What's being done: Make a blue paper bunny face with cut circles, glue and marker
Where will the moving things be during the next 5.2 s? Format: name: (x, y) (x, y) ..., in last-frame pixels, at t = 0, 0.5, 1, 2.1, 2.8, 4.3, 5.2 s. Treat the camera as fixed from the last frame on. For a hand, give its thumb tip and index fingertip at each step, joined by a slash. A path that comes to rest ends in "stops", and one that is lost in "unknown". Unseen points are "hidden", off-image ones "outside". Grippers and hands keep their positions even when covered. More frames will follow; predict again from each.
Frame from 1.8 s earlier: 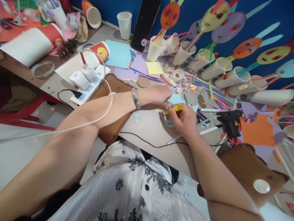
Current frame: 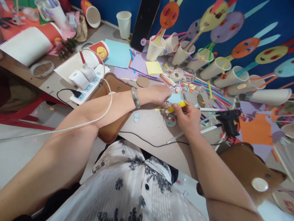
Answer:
yellow glue tube: (177, 107) (181, 106) (173, 108) (178, 110) (174, 113) (174, 114) (222, 95)
right hand: (171, 103)/(175, 110) (177, 103)/(179, 108) (166, 108)/(169, 111) (174, 108)/(175, 109) (167, 113)/(166, 111) (171, 114)/(171, 113) (209, 96)/(213, 96)

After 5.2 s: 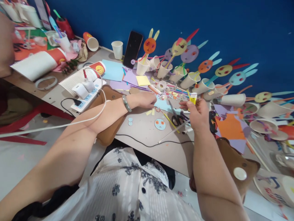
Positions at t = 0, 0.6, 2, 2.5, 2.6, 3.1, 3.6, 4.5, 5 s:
yellow glue tube: (192, 99) (204, 109) (199, 107) stops
blue paper bunny face: (160, 125) (160, 125) (160, 125) (160, 125) (160, 125) (160, 125) (160, 125) (168, 114) (172, 116)
yellow paper bunny ear: (153, 112) (153, 112) (158, 112) (164, 112) (165, 112) (166, 114) (181, 105) (185, 105) (184, 105)
left hand: (152, 106)/(150, 107) (152, 106)/(152, 107) (154, 108)/(154, 109) (158, 110)/(160, 111) (159, 110)/(161, 111) (160, 111)/(165, 112) (160, 126)/(159, 118) (167, 114)/(165, 113) (173, 116)/(167, 116)
right hand: (186, 101)/(189, 101) (198, 112)/(202, 110) (164, 112)/(164, 112) (162, 113)/(163, 116) (162, 113)/(163, 117) (164, 114)/(165, 117) (179, 104)/(180, 108) (181, 107)/(184, 108) (179, 106)/(182, 108)

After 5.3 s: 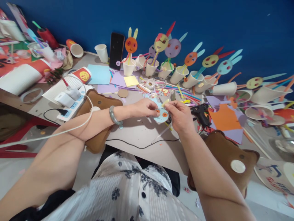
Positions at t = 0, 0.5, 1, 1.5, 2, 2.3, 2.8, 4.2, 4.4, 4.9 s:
yellow paper bunny ear: (166, 103) (163, 105) (162, 106) stops
left hand: (160, 115)/(154, 116) (157, 116)/(150, 117) stops
right hand: (163, 104)/(167, 106) (161, 107)/(165, 108) (159, 107)/(164, 109) (158, 108)/(162, 110) (158, 109)/(162, 110) (159, 109)/(162, 110) (158, 110)/(160, 110) (156, 110)/(164, 105) (159, 108)/(162, 104) (155, 110)/(163, 105)

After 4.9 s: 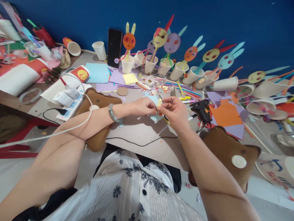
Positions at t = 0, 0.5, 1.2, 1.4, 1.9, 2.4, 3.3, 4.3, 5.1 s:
blue paper bunny face: (157, 114) (148, 85) (150, 85) (150, 86) (150, 87) (149, 88) (150, 92) (149, 109) (150, 100)
yellow paper bunny ear: (159, 103) (143, 73) (146, 73) (146, 75) (148, 74) (147, 76) (150, 80) hidden (152, 89)
yellow paper bunny ear: (139, 118) (139, 118) (139, 118) (139, 118) (139, 118) (151, 101) (158, 95) (155, 96) (157, 93)
left hand: (158, 113)/(149, 115) (147, 83)/(142, 89) (149, 87)/(145, 88) (150, 88)/(146, 89) (151, 90)/(148, 89) (151, 91)/(149, 90) (151, 96)/(145, 93) (150, 112)/(147, 109) (151, 102)/(151, 102)
right hand: (155, 107)/(162, 102) (151, 108)/(151, 108) (145, 109)/(146, 111) (147, 108)/(147, 109) (143, 109)/(144, 112) (154, 102)/(158, 103) (159, 97)/(162, 97) (158, 99)/(158, 99) (159, 99)/(162, 96)

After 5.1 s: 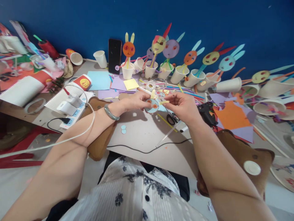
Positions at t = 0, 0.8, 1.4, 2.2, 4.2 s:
yellow paper bunny ear: (153, 95) (154, 99) (153, 101) (153, 101) hidden
left hand: (153, 108)/(153, 108) (155, 112)/(151, 114) stops
right hand: (161, 104)/(164, 101) (159, 106)/(160, 102) (158, 106)/(159, 102) (159, 107)/(158, 104) (153, 107)/(158, 99)

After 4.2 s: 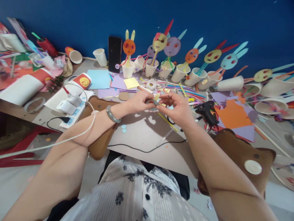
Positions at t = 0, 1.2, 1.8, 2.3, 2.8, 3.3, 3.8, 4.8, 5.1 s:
blue paper bunny face: (156, 103) (160, 102) (160, 103) (160, 103) (156, 101) (154, 105) (152, 110) stops
yellow paper bunny ear: hidden (154, 112) (151, 114) (150, 114) (152, 103) (153, 93) (153, 98) stops
yellow paper bunny ear: (158, 98) (163, 114) (160, 115) (160, 115) (163, 106) (160, 99) stops
right hand: (154, 106)/(159, 98) (164, 104)/(163, 105) (164, 107)/(164, 109) (164, 107)/(164, 110) (162, 104)/(163, 106) (157, 104)/(161, 105) (158, 101)/(162, 102) (160, 99)/(163, 101) (159, 98)/(163, 102)

